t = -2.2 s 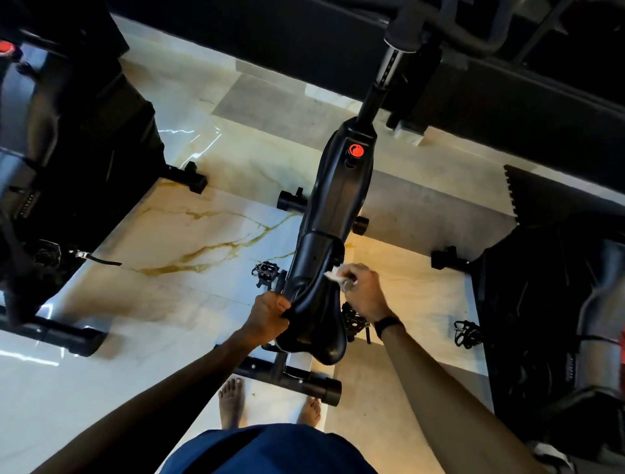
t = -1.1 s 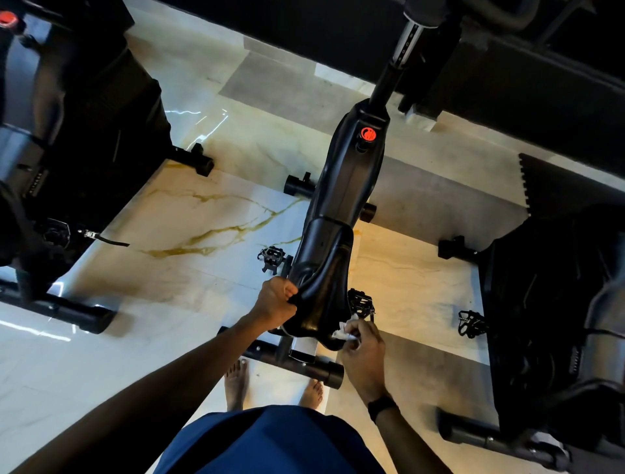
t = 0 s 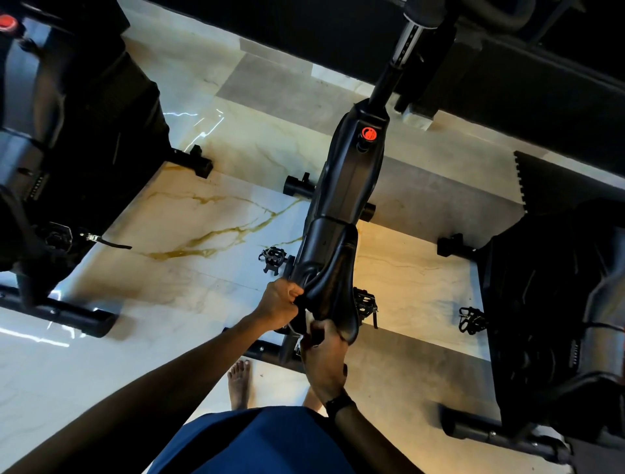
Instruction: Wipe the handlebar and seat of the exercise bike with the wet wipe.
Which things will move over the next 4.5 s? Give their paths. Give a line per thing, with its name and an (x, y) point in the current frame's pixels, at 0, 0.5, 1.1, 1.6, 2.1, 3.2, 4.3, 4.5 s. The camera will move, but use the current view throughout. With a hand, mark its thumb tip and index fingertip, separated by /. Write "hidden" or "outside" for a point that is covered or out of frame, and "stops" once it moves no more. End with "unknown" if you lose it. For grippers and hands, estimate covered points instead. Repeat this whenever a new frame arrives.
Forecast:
white wet wipe: (310, 323) (337, 277) (327, 320) (291, 319) (297, 287) (342, 336) (335, 264) (329, 309)
left hand: (283, 307)/(296, 293) (278, 308)/(296, 296) (276, 307)/(295, 294) (270, 291)/(276, 286) (278, 281)/(281, 286) (315, 284)/(314, 284) (303, 309)/(302, 300) (301, 311)/(297, 309)
right hand: (307, 337)/(309, 330) (345, 290)/(341, 282) (338, 318)/(332, 314) (302, 326)/(295, 322) (303, 291)/(300, 286) (355, 351)/(341, 343) (344, 291)/(333, 272) (337, 313)/(329, 310)

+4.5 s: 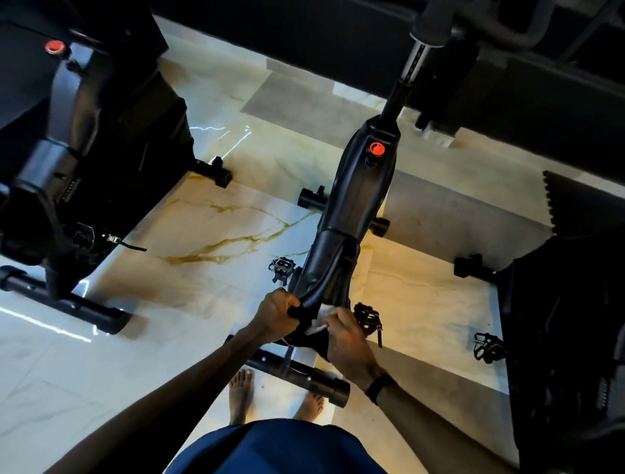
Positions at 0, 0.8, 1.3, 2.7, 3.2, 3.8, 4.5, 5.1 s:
white wet wipe: (320, 321) (326, 278) (329, 254) (333, 260) (328, 281) (325, 347) (339, 342) (350, 309)
left hand: (292, 321)/(289, 318) (268, 304)/(281, 295) (267, 298)/(278, 287) (279, 303)/(289, 297) (276, 300)/(287, 294) (293, 299)/(302, 294) (290, 300)/(301, 296) (302, 289)/(287, 303)
right hand: (328, 325)/(321, 322) (291, 328)/(283, 327) (338, 268)/(329, 262) (345, 271)/(337, 262) (341, 287)/(335, 283) (337, 334)/(327, 330) (351, 348)/(343, 349) (358, 316)/(349, 312)

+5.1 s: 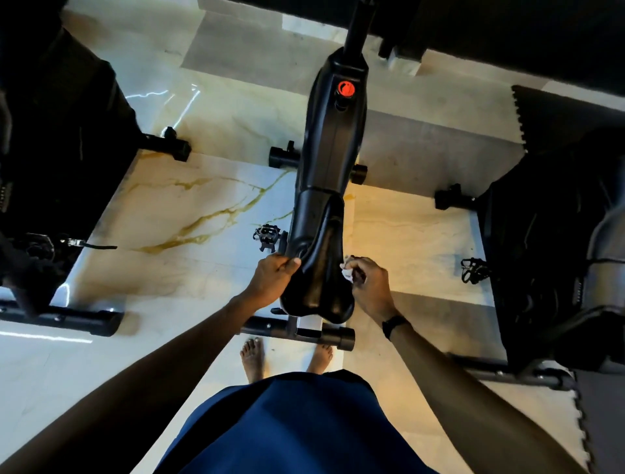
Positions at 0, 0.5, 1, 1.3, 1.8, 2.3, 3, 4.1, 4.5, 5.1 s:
white wet wipe: (348, 270) (347, 304) (288, 301) (355, 277) (352, 285) (355, 285) (322, 264) (309, 238) (334, 190) (326, 206)
left hand: (296, 260)/(284, 278) (302, 261)/(283, 279) (303, 251)/(292, 268) (295, 249)/(299, 268) (291, 244)/(298, 267) (290, 242)/(298, 268) (293, 232)/(300, 265) (270, 233)/(288, 260) (274, 238)/(292, 263) (277, 243)/(293, 271)
right hand: (357, 275)/(348, 273) (347, 323)/(346, 304) (291, 317)/(286, 306) (358, 295)/(355, 286) (361, 302)/(360, 290) (354, 305)/(353, 291) (321, 287)/(320, 266) (319, 238)/(316, 237) (347, 201)/(343, 213) (337, 219)/(330, 216)

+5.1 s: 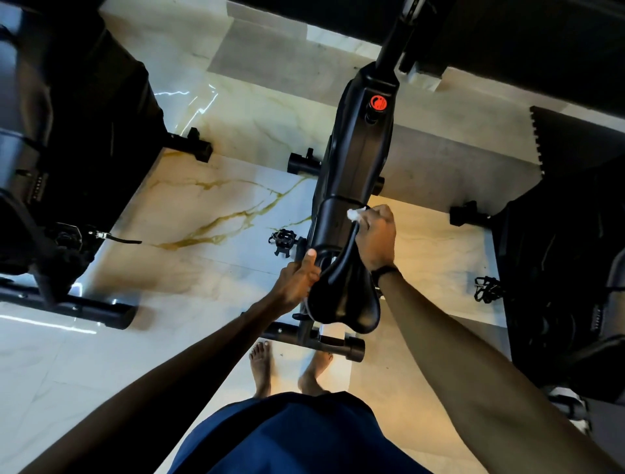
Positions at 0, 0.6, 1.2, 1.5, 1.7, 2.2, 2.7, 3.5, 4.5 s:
white wet wipe: (355, 215) (366, 312) (319, 338) (240, 396) (148, 435) hidden hidden hidden hidden
left hand: (310, 249)/(321, 278) (320, 281)/(320, 291) (313, 341)/(310, 346) (233, 410)/(230, 403) (134, 461)/(130, 452) unknown
right hand: (366, 229)/(359, 226) (374, 325)/(369, 322) (322, 331)/(321, 334) (248, 380)/(247, 388) (163, 410)/(159, 420) unknown

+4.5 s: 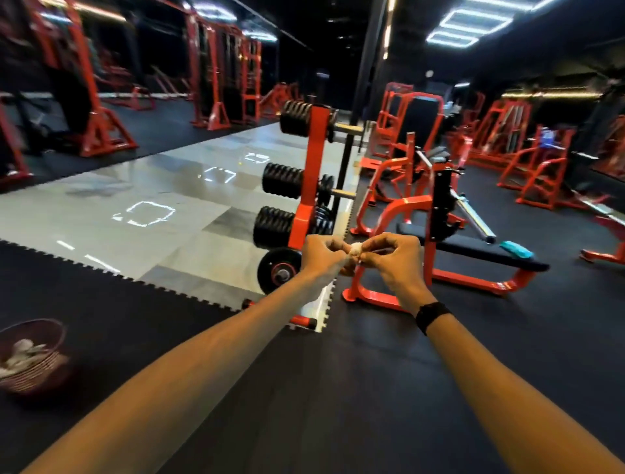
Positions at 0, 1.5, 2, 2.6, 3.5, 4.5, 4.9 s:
white wet wipe: (354, 251) outside outside outside hidden hidden hidden
left hand: (353, 264)/(352, 258) outside outside outside unknown
right hand: (359, 259)/(362, 252) outside outside outside unknown

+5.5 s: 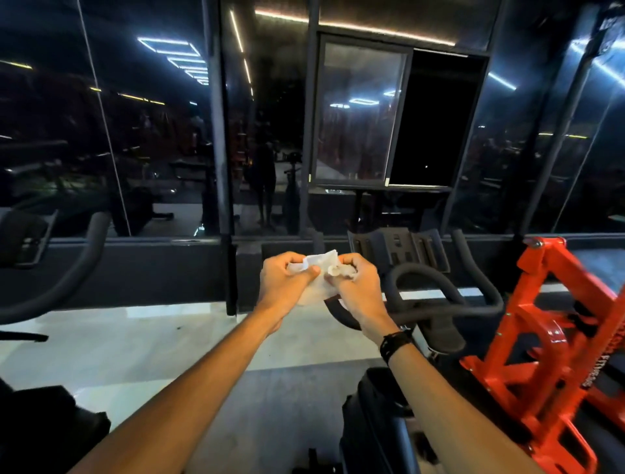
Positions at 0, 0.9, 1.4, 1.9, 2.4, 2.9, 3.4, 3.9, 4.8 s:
white wet wipe: (320, 272) (326, 232) (317, 264) (352, 311) (408, 291) (329, 233) (332, 280) (388, 318) (316, 266)
left hand: (315, 265)/(312, 266) (295, 223)/(306, 239) (307, 259)/(312, 261) (344, 274)/(348, 275) (352, 271)/(355, 271) (295, 267)/(284, 240) (318, 281)/(311, 251) (355, 287)/(355, 256) (297, 276)/(293, 255)
right hand: (328, 273)/(332, 267) (325, 232)/(323, 228) (326, 276)/(318, 270) (370, 318)/(351, 315) (416, 301)/(404, 297) (329, 239)/(335, 229) (338, 298)/(333, 291) (401, 314)/(386, 313) (323, 282)/(320, 279)

